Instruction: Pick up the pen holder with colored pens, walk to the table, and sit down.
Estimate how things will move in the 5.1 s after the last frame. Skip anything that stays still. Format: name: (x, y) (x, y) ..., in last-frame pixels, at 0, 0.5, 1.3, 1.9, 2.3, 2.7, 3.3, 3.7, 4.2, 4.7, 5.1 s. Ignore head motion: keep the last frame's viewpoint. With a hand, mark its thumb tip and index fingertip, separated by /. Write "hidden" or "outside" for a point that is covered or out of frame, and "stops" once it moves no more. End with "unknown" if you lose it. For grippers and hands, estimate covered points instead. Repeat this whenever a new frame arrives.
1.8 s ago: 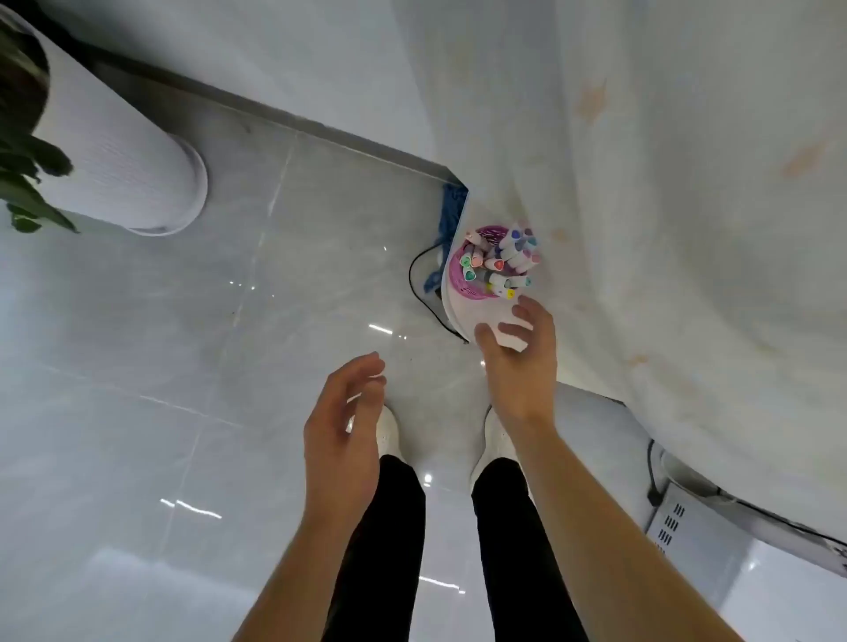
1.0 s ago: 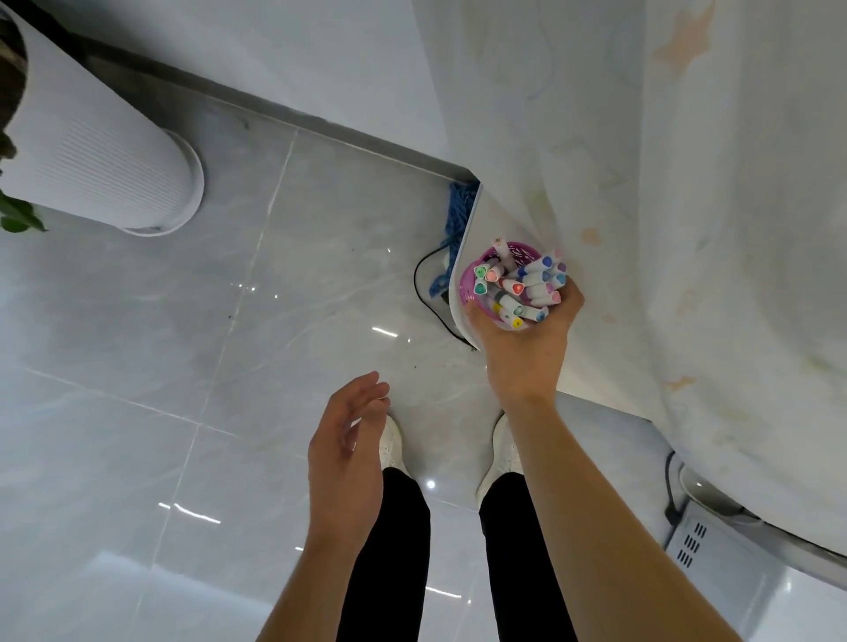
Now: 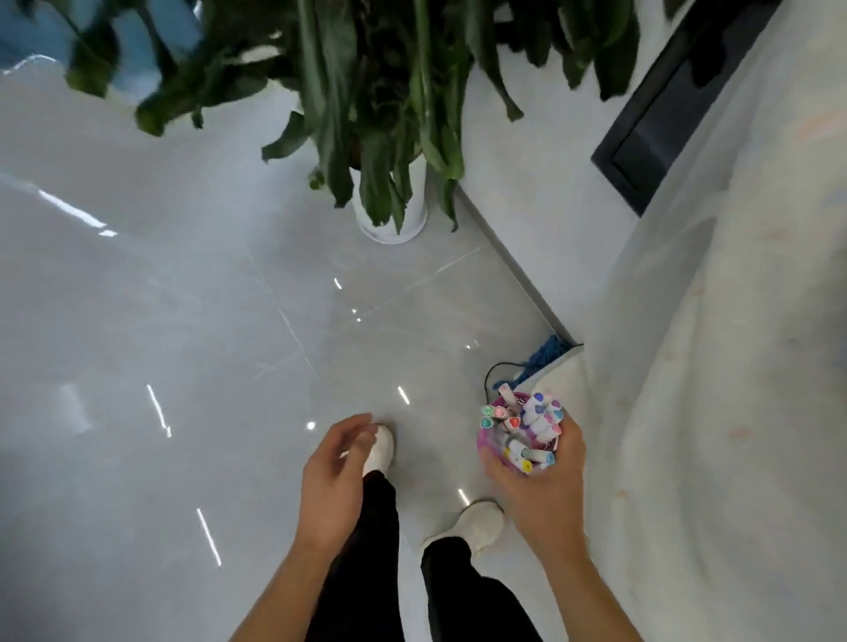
purple pen holder: (513, 434) (330, 398) outside outside outside outside outside outside outside outside outside
bunch of colored pens: (524, 428) (343, 377) outside outside outside outside outside outside outside outside outside
left hand: (366, 436)/(376, 419) (86, 506)/(95, 477) outside outside outside outside outside outside outside outside outside
right hand: (473, 455)/(536, 404) (308, 429)/(351, 352) outside outside outside outside outside outside outside outside outside

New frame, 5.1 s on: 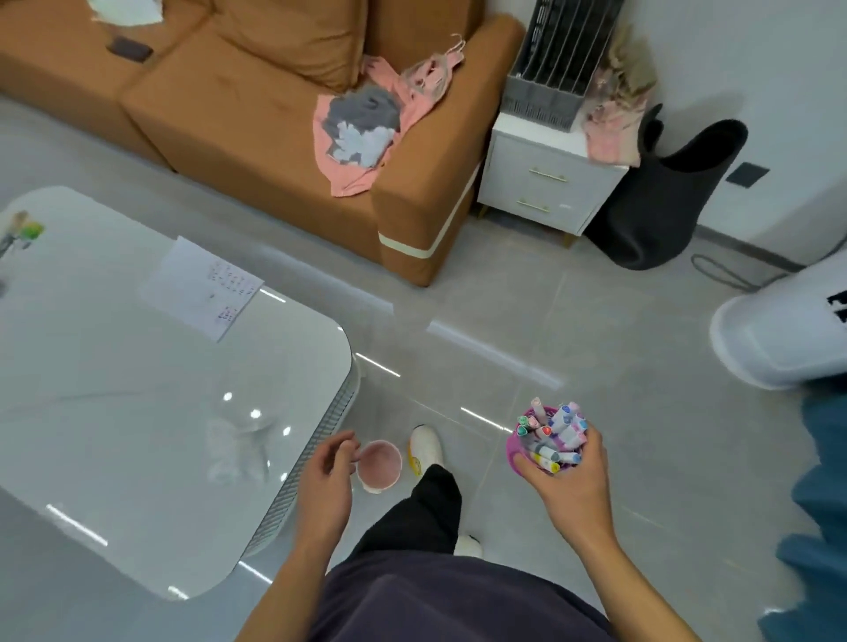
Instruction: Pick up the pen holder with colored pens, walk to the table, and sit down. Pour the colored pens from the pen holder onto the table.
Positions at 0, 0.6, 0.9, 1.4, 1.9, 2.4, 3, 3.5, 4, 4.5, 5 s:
purple pen holder: (543, 442) (453, 233) (412, 157) (348, 118) (236, 105) (132, 118) (117, 133) (130, 147) (140, 162) (219, 227) (232, 231)
bunch of colored pens: (553, 434) (458, 224) (413, 151) (346, 111) (234, 99) (128, 115) (110, 131) (125, 148) (136, 163) (216, 227) (227, 233)
left hand: (350, 450)/(361, 439) (315, 297)/(322, 287) (303, 250)/(307, 240) (276, 224)/(275, 216) (193, 220)/(191, 211) (167, 222)/(158, 217) (217, 198)/(208, 200) (234, 194)/(228, 200) (232, 195)/(230, 202) (266, 255)/(263, 261) (273, 256)/(269, 259)
right hand: (513, 465)/(558, 423) (431, 252)/(456, 216) (398, 182)/(403, 141) (341, 137)/(337, 107) (237, 125)/(225, 101) (151, 136)/(121, 119) (141, 139)/(103, 142) (160, 148)/(115, 160) (169, 161)/(123, 171) (243, 224)/(206, 232) (249, 230)/(218, 238)

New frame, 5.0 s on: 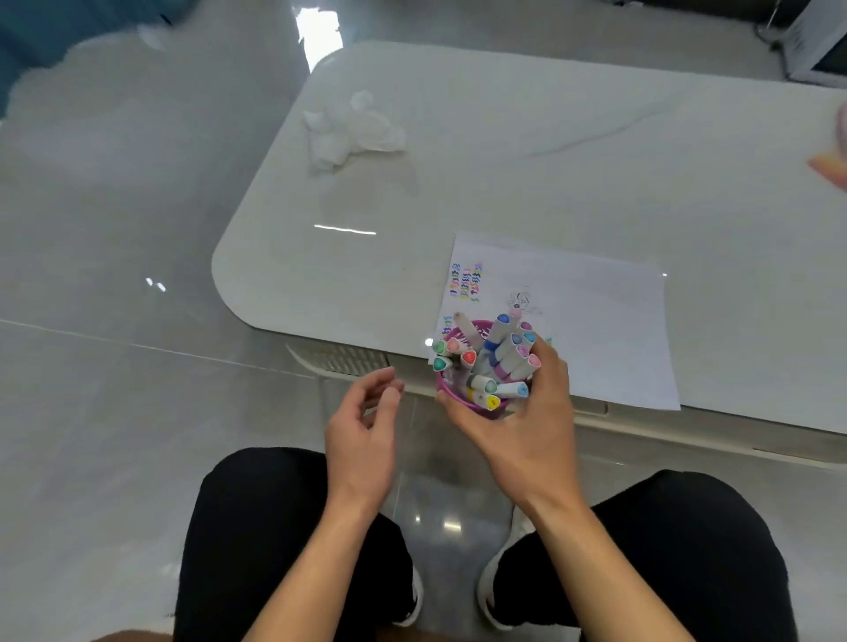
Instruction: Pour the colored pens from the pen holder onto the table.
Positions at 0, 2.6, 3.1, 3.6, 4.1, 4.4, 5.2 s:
purple pen holder: (482, 371) hidden hidden (347, 272) (355, 256) (348, 234) (341, 219)
bunch of colored pens: (490, 357) (344, 226) (345, 227) (349, 223) (368, 201) (423, 211) (424, 240)
right hand: (439, 394)/(498, 328) (316, 215)/(340, 177) (323, 214)/(338, 196) (325, 206)/(335, 198) (368, 140)/(374, 146) (464, 149)/(459, 159) (467, 192)/(457, 201)

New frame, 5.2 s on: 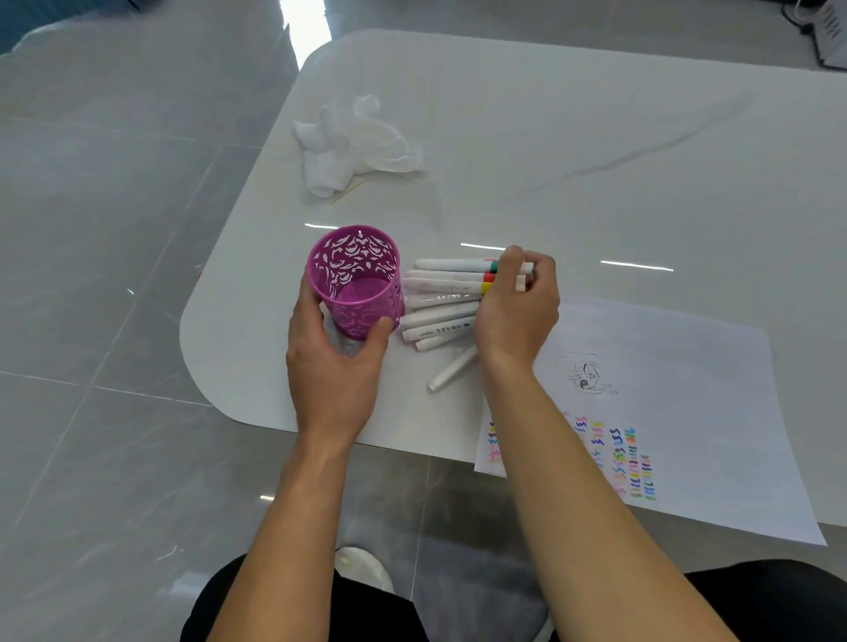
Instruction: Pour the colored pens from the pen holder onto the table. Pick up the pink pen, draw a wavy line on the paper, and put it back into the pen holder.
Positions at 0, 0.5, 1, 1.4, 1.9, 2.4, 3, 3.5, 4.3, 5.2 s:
pink pen: hidden hidden hidden (482, 362) (482, 362) (482, 362) (526, 359) (578, 371) (596, 334) (608, 347)
left hand: (393, 318)/(321, 265) (393, 317)/(318, 266) (397, 316)/(316, 263) (395, 325)/(314, 279) (415, 365)/(337, 326) (466, 386)/(470, 362) (493, 382)/(492, 367) (543, 387)/(549, 378) (590, 362)/(588, 355) (592, 335)/(604, 345)
right hand: (520, 247)/(507, 258) (508, 251)/(507, 259) (513, 264)/(505, 257) (520, 274)/(514, 258) (562, 339)/(566, 315) (572, 373)/(568, 358) (614, 375)/(605, 355) (606, 360)/(594, 357) (596, 343)/(574, 354) (608, 339)/(614, 360)

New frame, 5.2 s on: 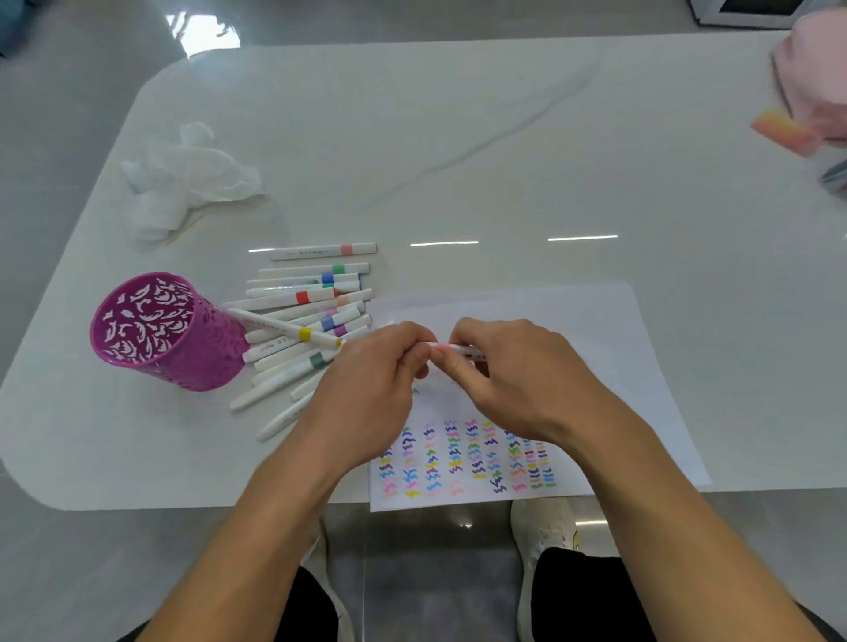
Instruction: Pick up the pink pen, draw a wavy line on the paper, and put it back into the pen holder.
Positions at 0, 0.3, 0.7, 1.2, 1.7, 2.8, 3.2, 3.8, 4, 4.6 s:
pink pen: (443, 349) (450, 352) (443, 346) (495, 296) (494, 318) (503, 320) (492, 320) stops
sheet of paper with colored squiggles: (523, 390) (523, 390) (523, 390) (523, 390) (560, 385) (580, 379) stops
left hand: (423, 340)/(440, 347) (428, 338)/(446, 351) (414, 334)/(436, 343) (423, 353)/(431, 336) (464, 379)/(473, 361) (446, 383)/(454, 356) (447, 375)/(457, 354) (446, 380)/(454, 357) (448, 375)/(455, 356) (446, 372)/(450, 355)
right hand: (433, 343)/(456, 361) (437, 339)/(473, 369) (427, 331)/(483, 367) (501, 305)/(478, 273) (469, 318)/(474, 304) (462, 305)/(479, 307) (454, 300)/(478, 312) (453, 302)/(477, 315) (454, 301)/(479, 316) (456, 307)/(482, 318)

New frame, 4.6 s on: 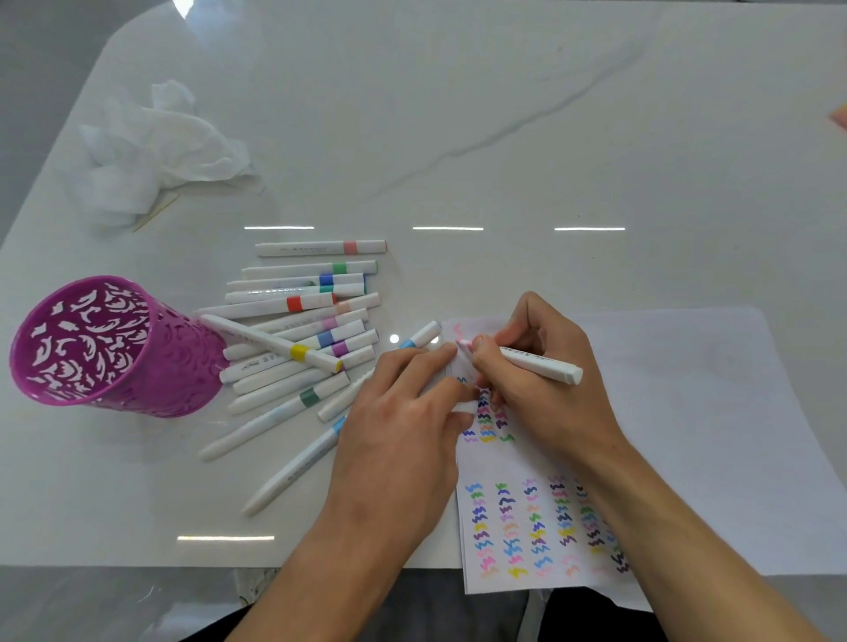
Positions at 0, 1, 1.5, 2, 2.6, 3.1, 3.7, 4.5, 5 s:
pink pen: (524, 361) (559, 315) (558, 330) (555, 343) (504, 351) (432, 314) (56, 283) (119, 350) (89, 369)
white pen cap: hidden hidden (434, 367) (453, 377) (435, 371) (376, 334) (61, 268) (119, 348) (100, 357)
left hand: (464, 414)/(470, 391) (466, 403)/(470, 366) (441, 367)/(451, 344) (455, 373)/(475, 364) (435, 363)/(461, 361) (410, 333)/(409, 308) (63, 289)/(39, 237) (149, 333)/(112, 280) (330, 367)/(322, 333)
right hand: (481, 335)/(514, 352) (529, 300)/(508, 295) (525, 314)/(518, 328) (519, 336)/(515, 351) (481, 338)/(477, 362) (498, 305)/(487, 310) (492, 307)/(478, 308) (483, 314)/(471, 314) (487, 315)/(477, 312)

